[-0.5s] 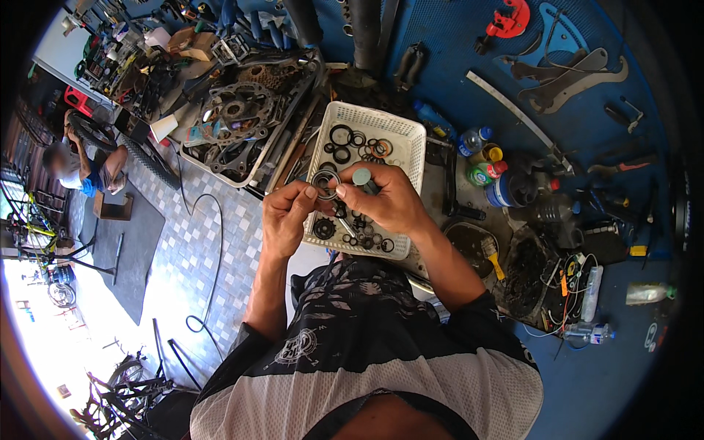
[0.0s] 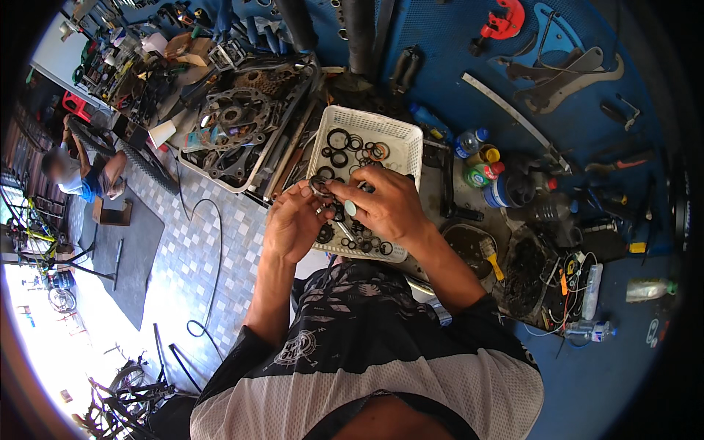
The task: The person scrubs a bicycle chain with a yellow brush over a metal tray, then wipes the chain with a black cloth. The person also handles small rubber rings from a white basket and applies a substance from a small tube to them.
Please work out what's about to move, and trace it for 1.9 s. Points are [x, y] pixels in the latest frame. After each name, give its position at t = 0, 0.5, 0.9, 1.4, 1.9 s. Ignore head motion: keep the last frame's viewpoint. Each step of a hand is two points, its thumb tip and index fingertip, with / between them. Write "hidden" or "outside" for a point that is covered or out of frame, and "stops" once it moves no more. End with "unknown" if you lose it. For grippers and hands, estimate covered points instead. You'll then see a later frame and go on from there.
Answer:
small metal bearing ring: [321, 187] [318, 179] [335, 184] stops
green grease syringe tube with dark nozzle: [359, 197] [406, 181] [420, 188] [410, 185] [414, 183]
left hand: [300, 187]/[315, 182] [296, 180]/[307, 169] [322, 198]/[326, 186] stops
right hand: [354, 209]/[333, 188] [395, 173]/[378, 165] [513, 165]/[431, 196] [489, 155]/[416, 198] [481, 155]/[418, 197]

